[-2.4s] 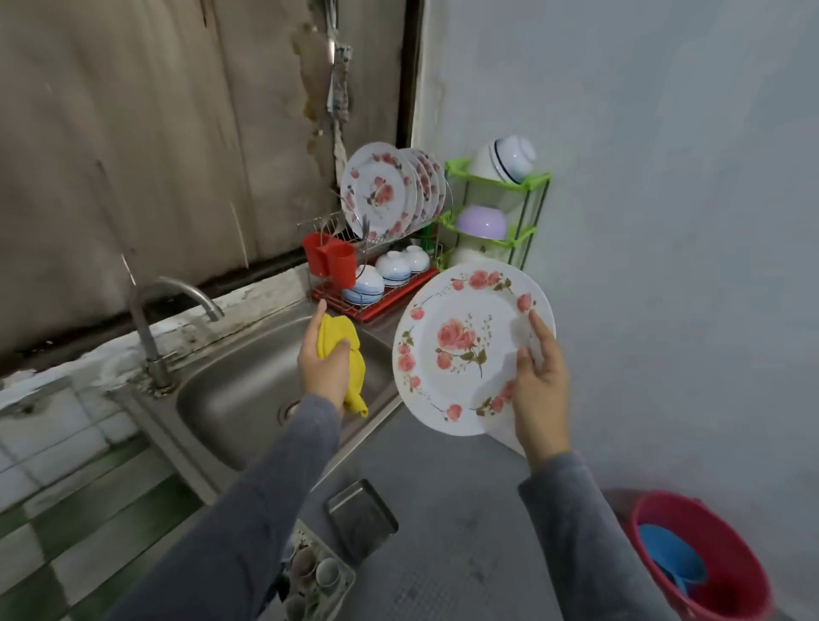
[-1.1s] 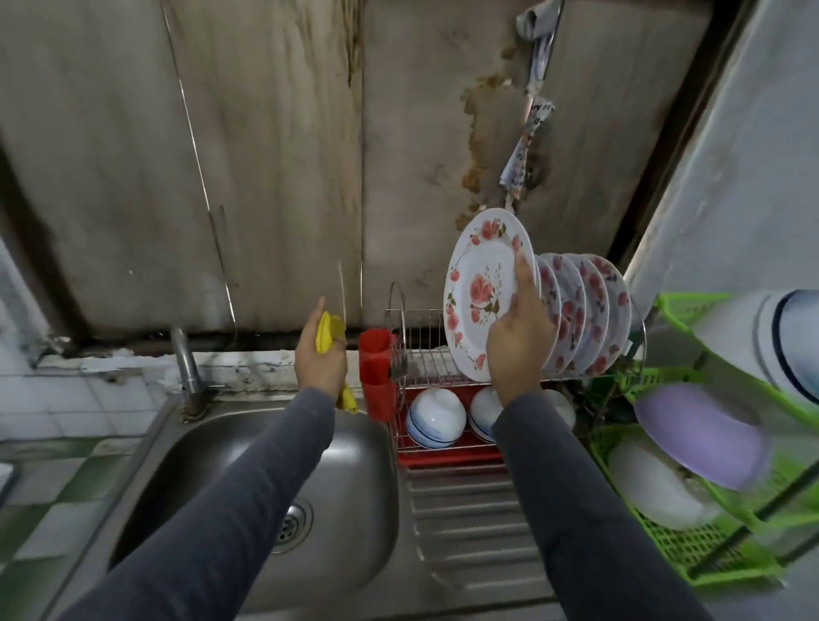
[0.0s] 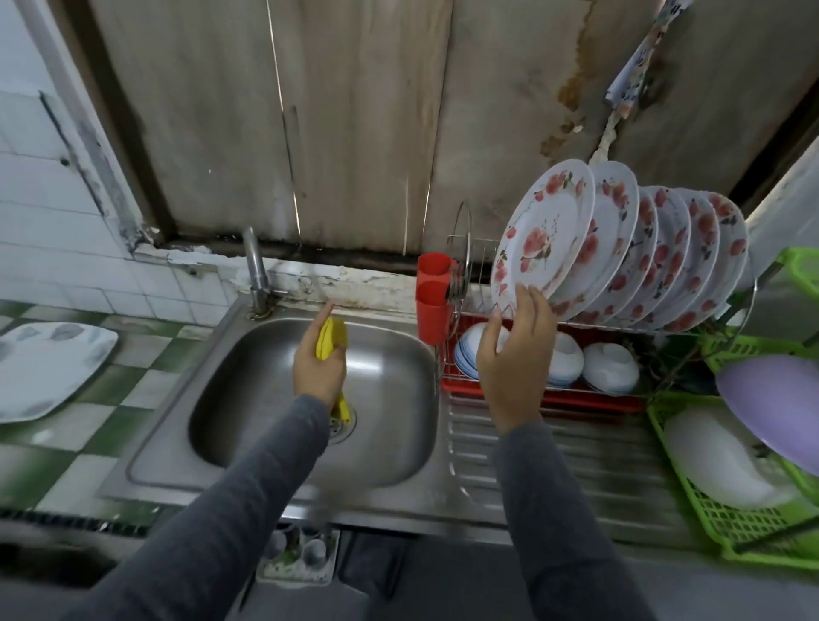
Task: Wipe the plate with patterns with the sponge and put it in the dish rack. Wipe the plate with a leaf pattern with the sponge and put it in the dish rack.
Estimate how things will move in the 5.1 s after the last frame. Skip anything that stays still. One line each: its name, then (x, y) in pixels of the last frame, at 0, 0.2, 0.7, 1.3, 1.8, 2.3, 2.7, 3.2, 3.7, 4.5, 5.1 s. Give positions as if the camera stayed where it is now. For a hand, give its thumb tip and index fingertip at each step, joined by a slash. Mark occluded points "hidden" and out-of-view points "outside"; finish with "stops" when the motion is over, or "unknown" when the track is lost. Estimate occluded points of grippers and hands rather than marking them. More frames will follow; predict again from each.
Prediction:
square white plate with leaf pattern: (41, 369) (41, 369) (41, 369) (41, 369) (41, 369) (19, 368) (23, 371) (14, 371) (15, 361) (104, 334) (197, 406)
yellow sponge cloth: (334, 352) (297, 394) (84, 484) outside outside outside outside outside outside (6, 304) (117, 341)
left hand: (338, 348)/(331, 302) (300, 390)/(294, 343) (83, 478)/(81, 417) outside outside outside outside outside outside (3, 289)/(34, 273) (113, 330)/(150, 307)
right hand: (500, 316)/(518, 290) (443, 373)/(452, 349) (199, 463)/(209, 451) outside (14, 395)/(34, 387) (44, 396)/(58, 389) (40, 398)/(56, 384) (28, 406)/(47, 378) (18, 404)/(57, 375) (76, 392)/(130, 366) (149, 482)/(223, 459)

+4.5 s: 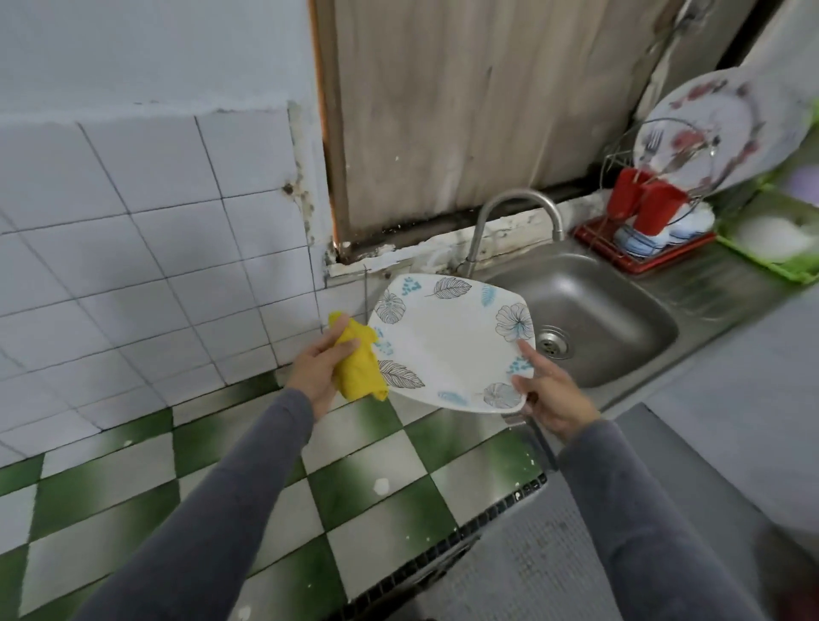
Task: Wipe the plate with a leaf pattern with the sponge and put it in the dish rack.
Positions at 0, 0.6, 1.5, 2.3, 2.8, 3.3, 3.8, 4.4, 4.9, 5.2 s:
square white plate with leaf pattern: (450, 342) (617, 336) (612, 329) (522, 347) (368, 375) (273, 410) (251, 408) (215, 402) (175, 435) (178, 445)
yellow sponge cloth: (358, 360) (521, 325) (528, 329) (440, 351) (353, 410) (235, 412) (232, 380) (238, 356) (163, 373) (168, 395)
left hand: (357, 344)/(350, 319) (530, 313)/(520, 287) (536, 313)/(523, 288) (446, 334)/(435, 313) (352, 393)/(322, 352) (240, 392)/(212, 371) (243, 354)/(215, 337) (249, 336)/(224, 308) (177, 347)/(146, 324) (185, 373)/(160, 343)
right hand: (510, 386)/(515, 348) (670, 383)/(681, 348) (651, 353)/(659, 325) (562, 378)/(565, 344) (425, 410)/(429, 359) (349, 438)/(349, 379) (330, 414)/(317, 358) (298, 398)/(277, 342) (266, 430)/(239, 373) (274, 431)/(251, 379)

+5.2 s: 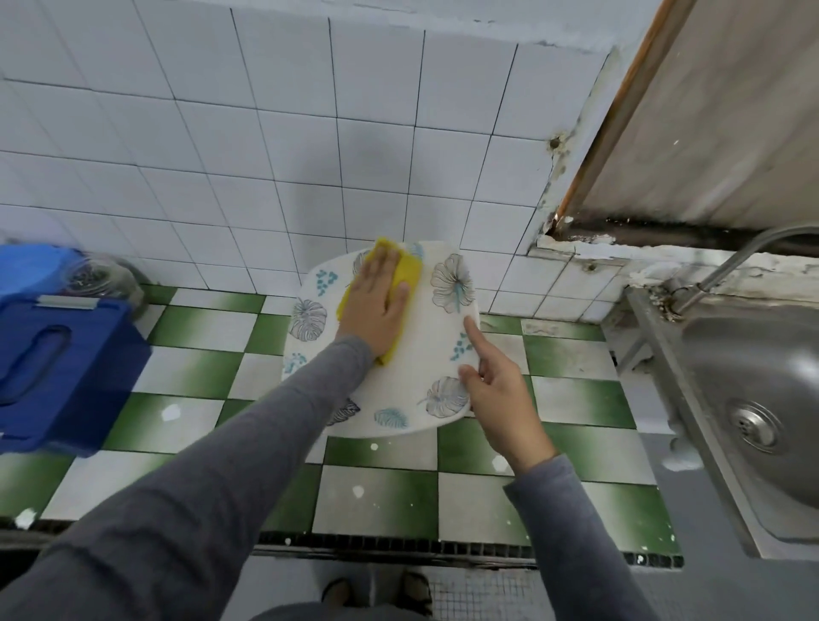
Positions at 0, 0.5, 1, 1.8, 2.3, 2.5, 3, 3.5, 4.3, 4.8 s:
square white plate with leaf pattern: (383, 339) (399, 327) (384, 323) (390, 323) (393, 334) (420, 312) (415, 290) (414, 305) (413, 298) (388, 306)
yellow sponge cloth: (383, 294) (378, 306) (387, 274) (423, 281) (388, 284) (380, 306) (432, 331) (300, 295) (397, 229) (362, 245)
left hand: (404, 283)/(391, 248) (394, 293)/(379, 261) (406, 261)/(391, 235) (443, 283)/(437, 249) (404, 285)/(391, 253) (405, 308)/(395, 275) (429, 332)/(464, 292) (342, 272)/(325, 224) (395, 216)/(391, 184) (356, 210)/(365, 190)
right hand: (459, 366)/(463, 312) (471, 370)/(481, 316) (455, 359)/(464, 304) (461, 360)/(471, 303) (465, 360)/(471, 304) (486, 346)/(499, 294) (488, 296)/(494, 269) (504, 283)/(511, 252) (439, 268)/(435, 221) (447, 264)/(444, 221)

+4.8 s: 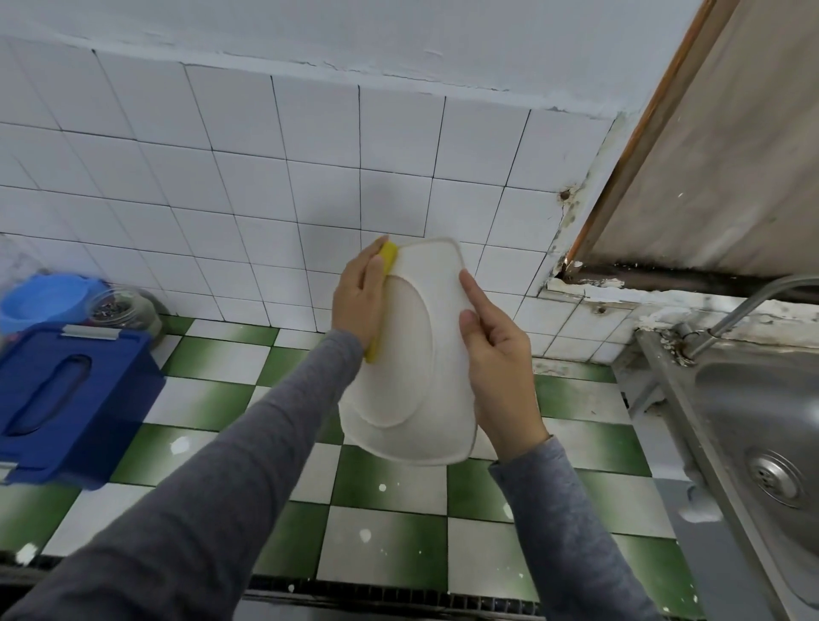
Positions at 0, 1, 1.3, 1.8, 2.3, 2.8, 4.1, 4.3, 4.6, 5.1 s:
square white plate with leaf pattern: (407, 351) (404, 342) (398, 350) (439, 319) (462, 325) (432, 354) outside outside outside outside
yellow sponge cloth: (381, 288) (432, 276) (375, 304) (402, 327) (422, 316) (333, 350) outside outside outside outside
left hand: (377, 256)/(385, 237) (437, 285)/(448, 259) (376, 274)/(380, 250) (441, 383)/(430, 298) (413, 336)/(457, 302) (359, 315)/(340, 263) outside outside outside outside
right hand: (465, 311)/(463, 272) (451, 314)/(456, 269) (458, 321)/(460, 282) (508, 300)/(521, 275) (509, 303)/(513, 296) (499, 360)/(510, 316) outside unknown

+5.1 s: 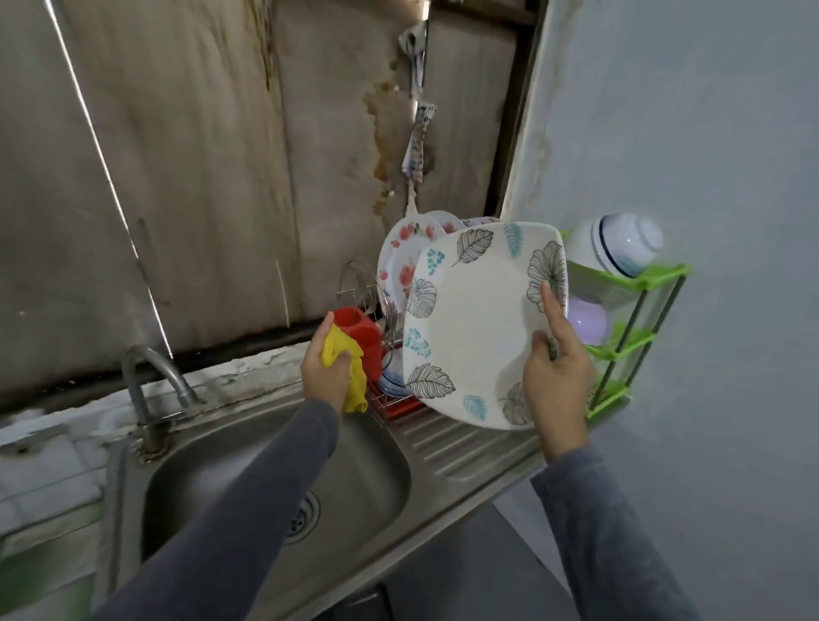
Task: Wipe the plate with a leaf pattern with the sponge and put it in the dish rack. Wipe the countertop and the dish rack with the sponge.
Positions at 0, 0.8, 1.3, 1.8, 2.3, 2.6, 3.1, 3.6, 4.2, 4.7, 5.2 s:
square white plate with leaf pattern: (484, 325) (426, 241) (394, 256) (398, 251) (410, 265) (410, 265) hidden hidden hidden hidden hidden
yellow sponge cloth: (346, 365) (321, 326) (315, 321) (306, 354) (302, 470) (265, 603) outside outside outside outside outside
left hand: (345, 358)/(333, 313) (322, 318)/(300, 281) (317, 310)/(299, 277) (309, 346)/(296, 312) (307, 447)/(292, 421) (245, 584)/(221, 544) outside outside outside outside outside
right hand: (541, 340)/(548, 287) (461, 245)/(453, 194) (412, 270)/(402, 222) (407, 255)/(411, 238) (364, 386)/(350, 365) (319, 504)/(302, 486) outside outside outside outside outside

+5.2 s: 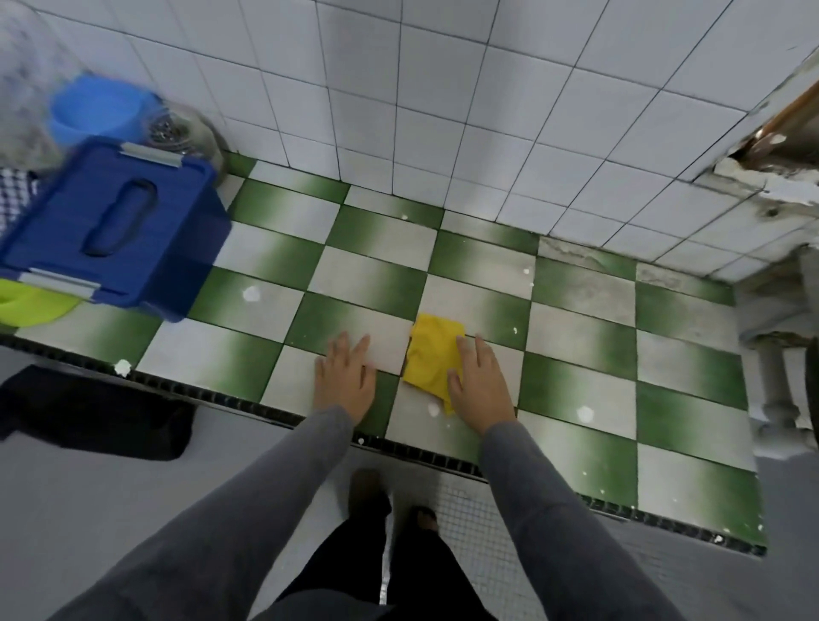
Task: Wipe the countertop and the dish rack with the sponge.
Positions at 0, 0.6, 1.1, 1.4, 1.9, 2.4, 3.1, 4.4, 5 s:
yellow sponge cloth: (434, 357) (382, 351) (438, 365) (395, 394) (432, 369) (533, 365) (425, 336) (470, 372) (415, 381)
left hand: (365, 361)/(362, 332) (300, 382)/(288, 350) (306, 387)/(296, 353) (328, 386)/(318, 353) (327, 386)/(318, 354) (329, 388)/(318, 355) (298, 388)/(286, 355) (298, 386)/(283, 357) (361, 382)/(353, 351)
right hand: (451, 367)/(462, 335) (363, 369)/(370, 348) (429, 381)/(432, 346) (398, 425)/(389, 395) (423, 381)/(422, 348) (522, 383)/(528, 353) (425, 355)/(415, 331) (467, 398)/(464, 367) (421, 409)/(407, 377)

